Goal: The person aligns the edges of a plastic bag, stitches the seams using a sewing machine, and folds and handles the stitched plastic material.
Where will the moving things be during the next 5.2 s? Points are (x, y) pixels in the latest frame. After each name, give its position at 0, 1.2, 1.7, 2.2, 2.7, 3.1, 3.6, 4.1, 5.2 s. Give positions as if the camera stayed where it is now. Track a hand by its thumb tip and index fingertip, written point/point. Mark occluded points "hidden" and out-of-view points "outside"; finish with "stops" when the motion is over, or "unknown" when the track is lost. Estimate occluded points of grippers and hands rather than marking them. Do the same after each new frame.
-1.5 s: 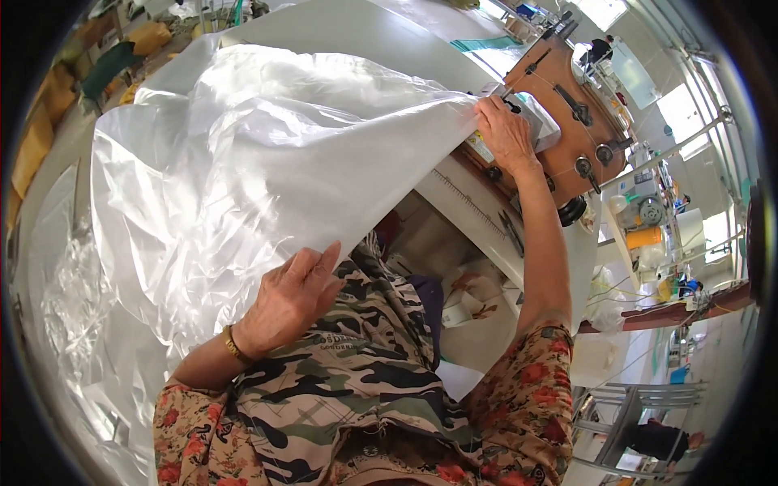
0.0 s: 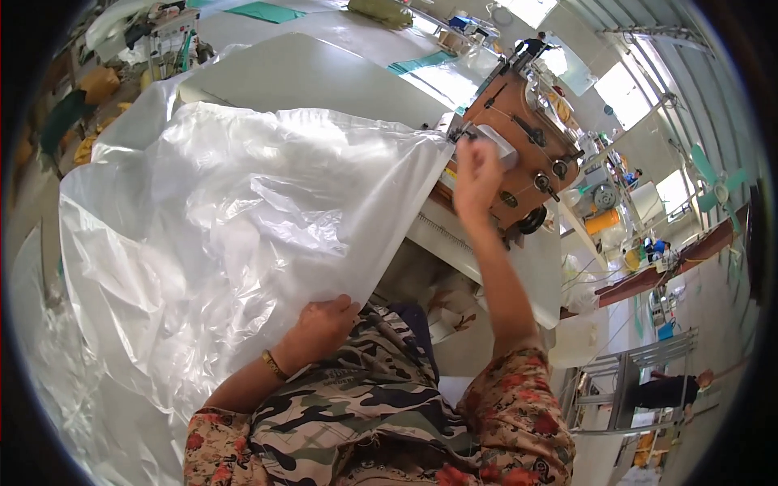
large translucent plastic bag: (243, 225) (273, 205) (282, 195) (272, 195) (247, 209) (255, 213) (271, 244) (268, 255) (260, 265)
left hand: (347, 322)/(357, 311) (367, 267)/(371, 265) (408, 202)/(407, 202) (329, 201)/(341, 185) (313, 281)/(299, 260) (263, 266)/(259, 266) (260, 280)/(255, 281) (287, 314)/(280, 315) (329, 324)/(330, 320)
right hand: (466, 141)/(472, 147) (415, 181)/(412, 194) (423, 178)/(411, 191) (383, 210)/(374, 210) (330, 269)/(339, 265) (361, 254)/(362, 249) (360, 355)/(361, 346) (301, 322)/(295, 328) (351, 351)/(346, 343)

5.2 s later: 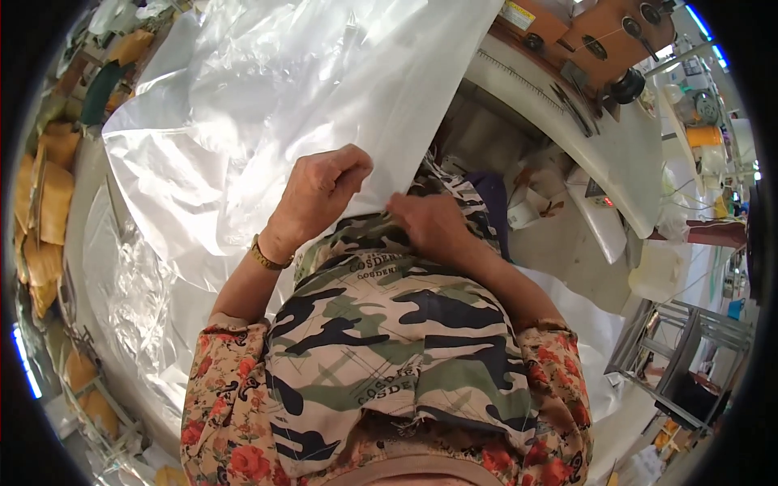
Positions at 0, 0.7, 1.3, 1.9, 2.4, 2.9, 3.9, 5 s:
large translucent plastic bag: (286, 115) (284, 114) (296, 58) (288, 71) (291, 55) (304, 41) (312, 35) (287, 52)
left hand: (365, 173)/(366, 168) (370, 182)/(367, 180) (342, 176)/(366, 166) (356, 189)/(366, 179) (351, 202)/(364, 165) (376, 162)/(391, 149) (478, 6)/(476, 4) (348, 10)/outside
right hand: (403, 213)/(398, 204) (366, 231)/(362, 219) (292, 105)/(283, 84) (493, 11)/(472, 21) outside/(464, 6) (462, 3)/(452, 16) outside/(466, 7) outside

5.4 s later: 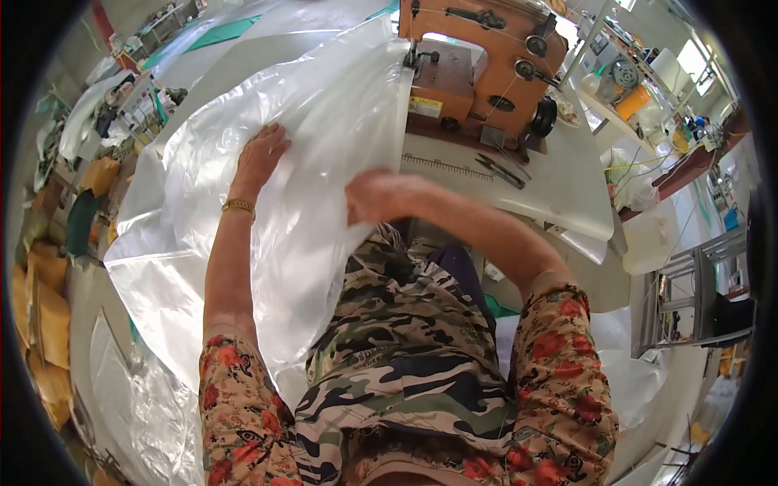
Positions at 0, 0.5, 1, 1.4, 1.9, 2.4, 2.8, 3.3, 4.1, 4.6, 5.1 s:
large translucent plastic bag: (267, 194) (276, 203) (273, 219) (258, 235) (252, 234) (252, 241) (260, 242) (263, 229) (258, 266) (257, 257) (250, 192)
left hand: (286, 144)/(281, 130) (284, 144)/(280, 129) (332, 213)/(342, 193) (353, 268)/(341, 253) (325, 263)/(318, 258) (331, 267)/(319, 264) (324, 280)/(323, 273) (286, 261)/(288, 259) (357, 289)/(358, 288) (350, 290)/(349, 291) (262, 254)/(268, 247)
right hand: (346, 230)/(368, 215) (367, 279)/(372, 284) (367, 261)/(356, 261) (393, 251)/(370, 267) (350, 290)/(343, 292) (339, 313)/(341, 318) (344, 306)/(340, 294) (368, 265)/(376, 263) (352, 329)/(354, 322) (344, 349)/(341, 342) (270, 205)/(271, 184)

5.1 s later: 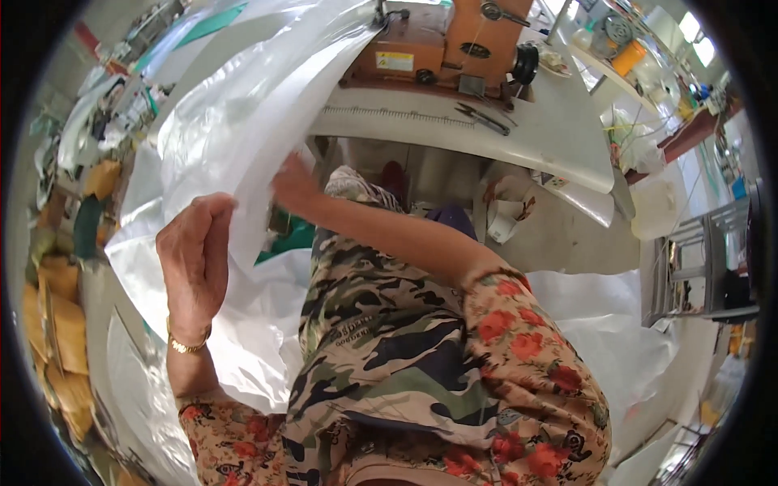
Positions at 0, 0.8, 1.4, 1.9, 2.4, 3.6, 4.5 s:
large translucent plastic bag: (225, 164) (235, 203) (238, 219) (245, 181) (248, 165) (243, 157) (233, 158)
left hand: (227, 216)/(231, 208) (320, 265)/(321, 247) (328, 266)/(325, 235) (343, 253)/(347, 233) (344, 215)/(350, 201) (357, 92)/(362, 82) (357, 85)/(358, 76)
right hand: (253, 178)/(253, 158) (352, 120)/(349, 143) (340, 120)/(335, 132) (357, 51)/(368, 72) (353, 67)/(362, 85) (360, 65)/(361, 85) (359, 66)/(359, 77)

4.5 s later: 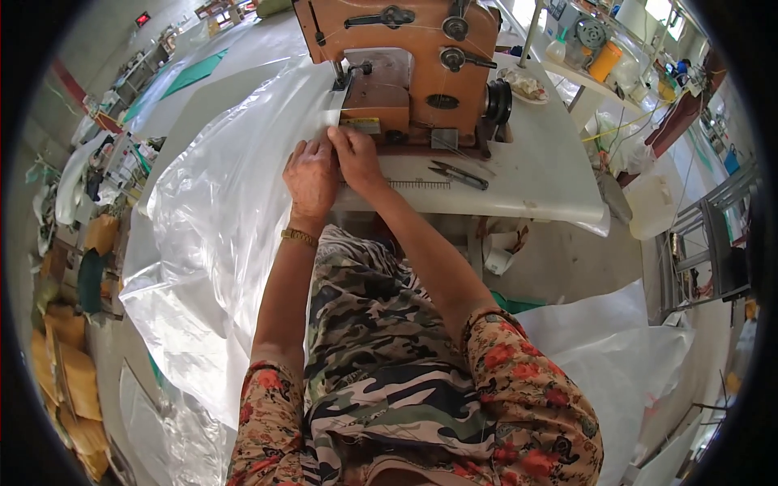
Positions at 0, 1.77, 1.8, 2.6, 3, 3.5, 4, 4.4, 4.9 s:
large translucent plastic bag: (219, 237) (216, 250) (217, 252) (213, 246) (210, 261) (211, 261) (208, 258) (207, 251) (215, 252)
dark metal thread snips: (459, 175) (425, 181) (423, 181) (342, 134) (316, 91) (318, 89) (308, 101) (439, 160) (458, 156)
left hand: (330, 152)/(330, 141) (315, 105)/(318, 106) (313, 103)/(316, 105) (275, 132)/(276, 126) (279, 132)/(279, 125) (278, 133)/(278, 124) (279, 132)/(279, 127) (278, 133)/(277, 130) (314, 205)/(314, 197)
right hand: (330, 131)/(332, 141) (418, 188)/(427, 171) (417, 190)/(426, 171) (356, 146)/(356, 120) (338, 91)/(342, 92) (344, 89)/(342, 87) (325, 107)/(333, 100) (433, 165)/(437, 147) (386, 201)/(393, 179)

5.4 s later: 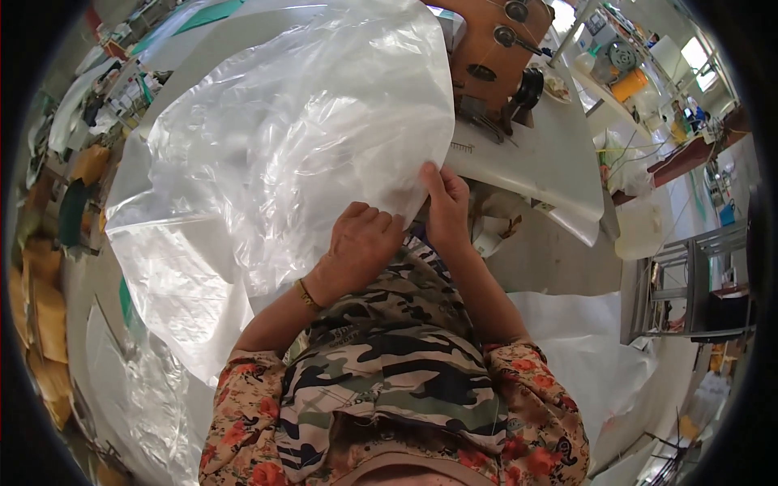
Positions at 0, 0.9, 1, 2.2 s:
large translucent plastic bag: (286, 164) (259, 220) (260, 223) (242, 215)
left hand: (397, 237)/(399, 223) (253, 305)/(211, 308) (253, 307)/(212, 310) (187, 356)/(183, 333)
right hand: (425, 165)/(412, 171) (479, 193)/(467, 191) (475, 195)/(468, 191) (347, 212)/(354, 194)

